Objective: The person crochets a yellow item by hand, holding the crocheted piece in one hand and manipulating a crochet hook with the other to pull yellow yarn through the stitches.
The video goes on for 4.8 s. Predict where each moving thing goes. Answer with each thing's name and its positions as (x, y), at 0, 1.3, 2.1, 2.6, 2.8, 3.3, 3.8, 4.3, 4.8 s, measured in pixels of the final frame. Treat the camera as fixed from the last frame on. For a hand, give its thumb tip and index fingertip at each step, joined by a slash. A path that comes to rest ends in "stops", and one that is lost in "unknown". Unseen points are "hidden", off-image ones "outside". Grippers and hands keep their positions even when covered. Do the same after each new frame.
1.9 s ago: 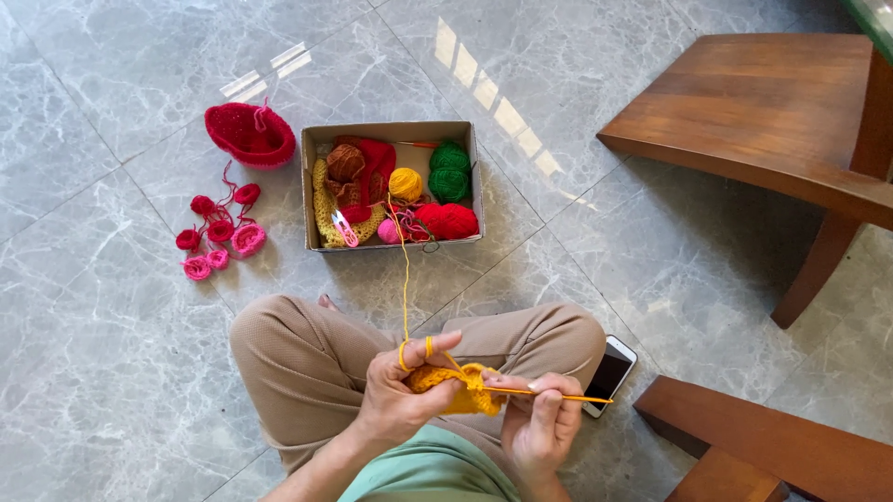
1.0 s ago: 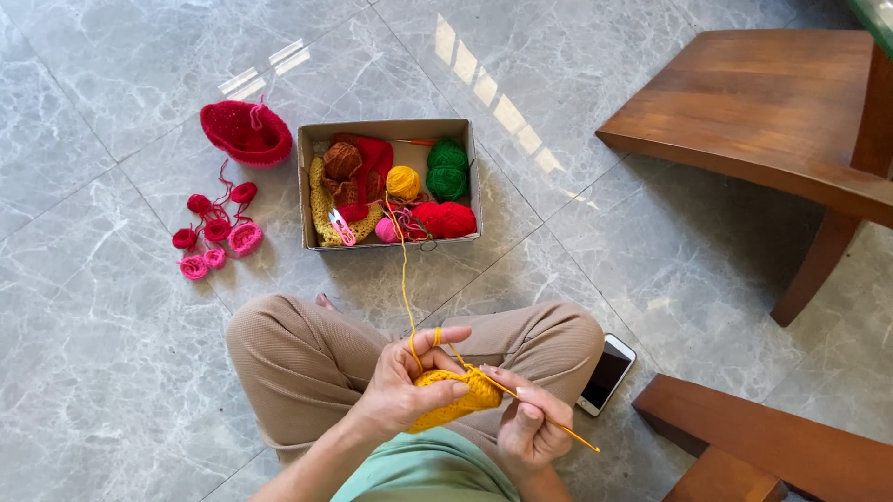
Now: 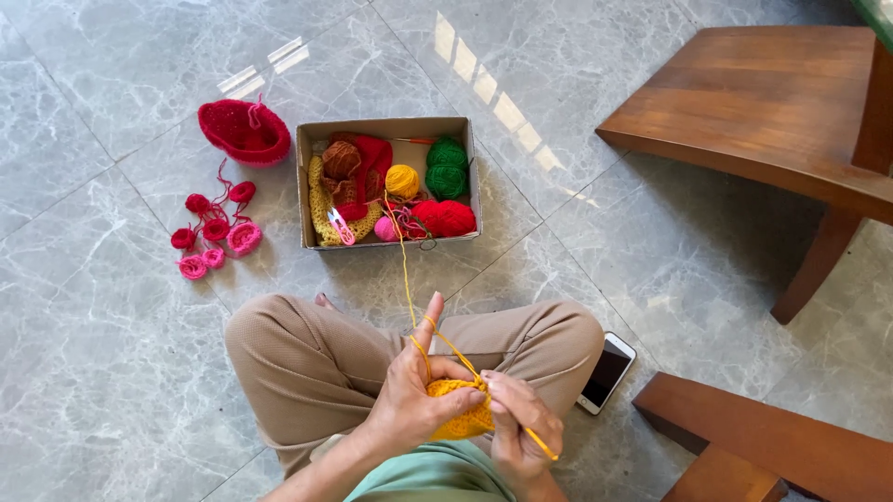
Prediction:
yellow crocheted piece: (459, 410) (450, 402) (450, 408) (437, 436) (429, 450) (464, 405) (460, 421) (466, 393) (455, 400)
orange crochet hook: (513, 413) (542, 410) (534, 398) (531, 408) (531, 411) (523, 389) (527, 378) (520, 428) (540, 415)
left hand: (474, 398)/(436, 299) (462, 408)/(459, 312) (462, 410)/(461, 314) (445, 423)/(477, 335) (425, 431)/(477, 352) (460, 407)/(464, 332) (455, 403)/(466, 346) (453, 387)/(458, 334) (447, 397)/(452, 382)
right hand: (492, 401)/(491, 391) (546, 417)/(535, 401) (542, 403)/(527, 391) (538, 416)/(527, 405) (546, 418)/(534, 408) (522, 388)/(512, 382) (542, 377)/(523, 373) (499, 417)/(512, 408) (549, 421)/(541, 408)

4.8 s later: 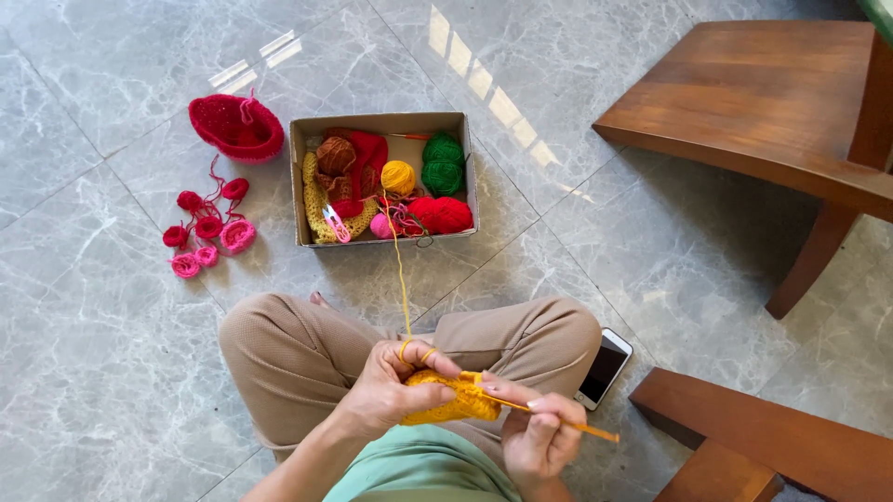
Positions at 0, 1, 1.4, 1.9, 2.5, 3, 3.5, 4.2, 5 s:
yellow crocheted piece: (453, 399) (479, 469) (474, 446) (469, 383) (455, 388) (451, 408) (444, 398) (441, 426) (464, 400)
orange crochet hook: (539, 413) (527, 422) (542, 397) (500, 401) (538, 383) (515, 391) (536, 408) (540, 434) (521, 411)
left hand: (445, 396)/(450, 380) (425, 396)/(446, 329) (404, 400)/(448, 363) (480, 399)/(446, 302) (457, 386)/(456, 312) (464, 395)/(461, 311) (454, 403)/(464, 326) (437, 399)/(465, 340) (472, 409)/(462, 322)
right hand: (548, 419)/(540, 406) (541, 412)/(526, 417) (544, 398)/(527, 397) (489, 401)/(493, 393) (551, 386)/(535, 376) (501, 390)/(496, 379) (531, 412)/(521, 397) (543, 446)/(534, 423) (500, 406)/(502, 394)

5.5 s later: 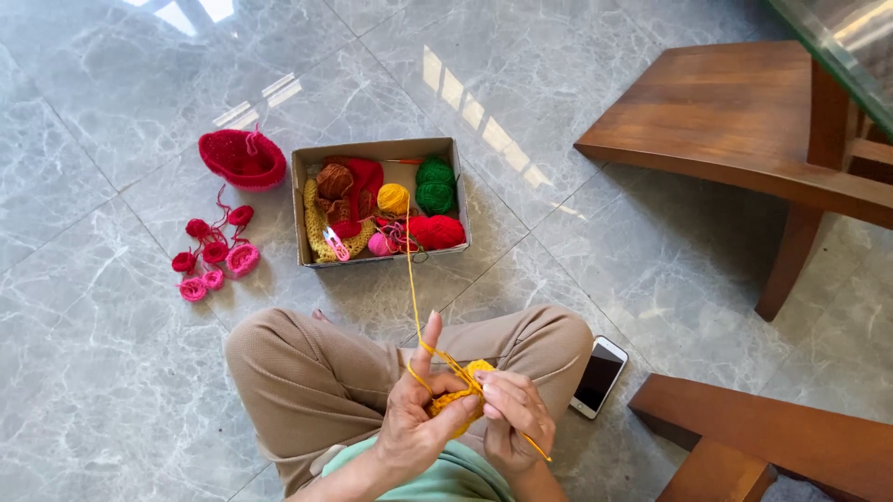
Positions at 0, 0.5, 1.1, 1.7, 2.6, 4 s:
yellow crocheted piece: (460, 397) (455, 432) (445, 415) (419, 427) (407, 435) (452, 417)
orange crochet hook: (500, 410) (502, 430) (521, 413) (520, 414) (519, 397) (514, 372)
left hand: (474, 407)/(435, 320) (472, 418)/(443, 328) (449, 395)/(440, 317) (420, 398)/(450, 339) (421, 418)/(467, 368) (441, 411)/(459, 363)
right hand: (484, 401)/(485, 393) (477, 410)/(478, 400) (508, 412)/(503, 398) (525, 427)/(517, 410) (533, 401)/(519, 396) (530, 369)/(512, 369)

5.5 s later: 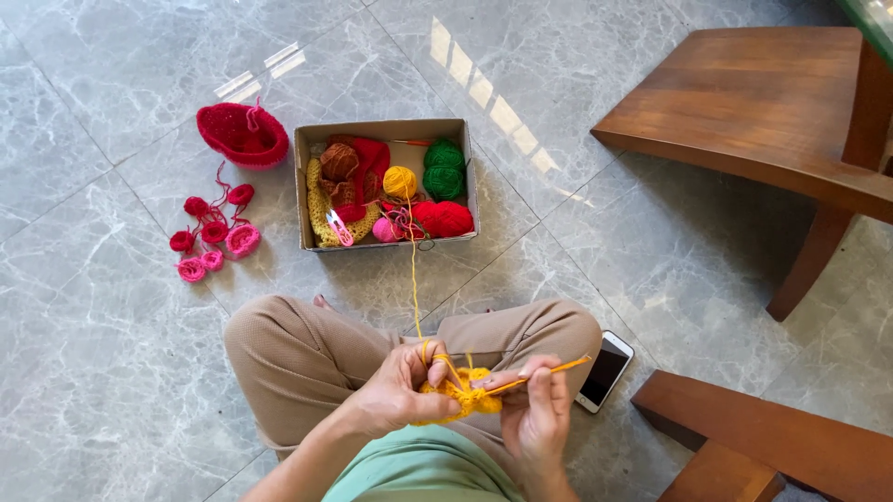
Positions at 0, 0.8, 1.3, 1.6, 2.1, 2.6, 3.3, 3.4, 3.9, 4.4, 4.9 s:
yellow crocheted piece: (462, 395) (466, 403) (457, 408) (452, 402) (466, 398) (469, 395) (458, 414) (458, 414) (439, 431) (437, 439) (432, 450)
orange crochet hook: (532, 378) (527, 399) (517, 402) (538, 410) (518, 400) (514, 406) (550, 397) (549, 404) (548, 421) (543, 423) (540, 409)
left hand: (454, 413)/(427, 385) (461, 391)/(463, 319) (471, 401)/(450, 309) (454, 397)/(458, 326) (480, 404)/(464, 328) (488, 411)/(458, 302) (471, 411)/(451, 308) (470, 411)/(445, 305) (448, 413)/(460, 314) (454, 427)/(479, 336) (439, 428)/(481, 348)
right hand: (545, 375)/(528, 374) (514, 400)/(511, 386) (496, 398)/(495, 388) (526, 408)/(522, 395) (499, 391)/(500, 380) (506, 402)/(507, 396) (553, 406)/(536, 390) (551, 412)/(537, 392) (554, 433)/(544, 414) (547, 432)/(532, 417) (560, 414)/(540, 402)

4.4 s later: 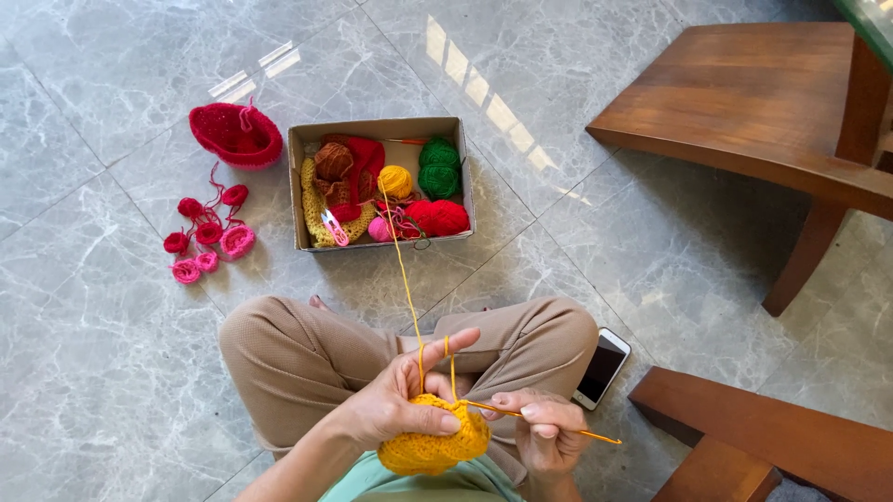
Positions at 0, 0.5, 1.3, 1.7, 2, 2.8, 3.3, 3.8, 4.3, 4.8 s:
yellow crocheted piece: (435, 439) (430, 450) (462, 416) (462, 417) (466, 400) (461, 402) (460, 403) (447, 416) (461, 374) (467, 394)
orange crochet hook: (541, 423) (539, 409) (527, 400) (534, 380) (531, 416) (536, 385) (510, 414) (533, 407) (539, 392) (514, 405)
left hand: (452, 427)/(477, 336) (437, 428)/(479, 347) (463, 399)/(468, 333) (452, 394)/(460, 338) (448, 388)/(456, 341) (457, 396)/(442, 380) (470, 390)/(427, 298) (459, 406)/(444, 303) (461, 391)/(461, 320) (481, 402)/(453, 317)
right hand: (545, 431)/(530, 416) (558, 413)/(539, 401) (521, 401)/(514, 390) (544, 381)/(526, 376) (513, 403)/(512, 395) (553, 387)/(531, 381) (490, 402)/(490, 391) (528, 411)/(519, 397) (548, 396)/(533, 386) (502, 402)/(503, 391)

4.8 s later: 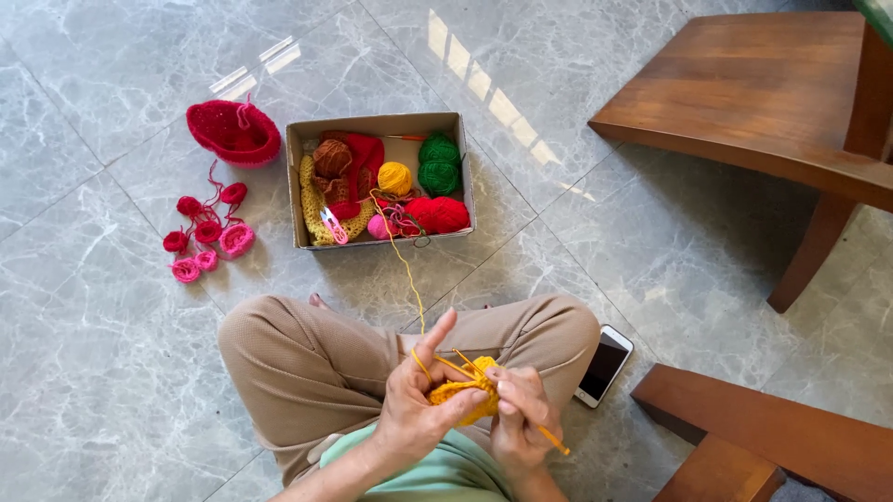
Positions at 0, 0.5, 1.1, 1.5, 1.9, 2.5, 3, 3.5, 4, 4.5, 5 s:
yellow crocheted piece: (465, 393) (457, 395) (451, 424) (438, 416) (427, 437) (427, 485) (449, 435) (439, 399) (445, 372) (441, 400) (449, 381)
orange crochet hook: (512, 404) (496, 395) (528, 393) (534, 402) (537, 412) (541, 443) (504, 390) (500, 359) (511, 364) (494, 396) (521, 393)
left hand: (479, 401)/(450, 316) (474, 396)/(441, 308) (462, 402)/(450, 315) (451, 404)/(453, 326) (443, 435)/(473, 355) (435, 470)/(478, 396) (450, 421)/(458, 353) (434, 368)/(441, 319) (431, 357)/(435, 317) (448, 401)/(450, 325) (444, 393)/(445, 330)
right hand: (501, 401)/(501, 390) (481, 389)/(483, 380) (521, 399)/(513, 384) (531, 407)/(525, 393) (545, 418)/(532, 406) (554, 449)/(539, 435) (510, 390)/(496, 382) (507, 359)/(498, 353) (507, 365)/(501, 361) (476, 400)/(475, 387) (521, 396)/(509, 384)

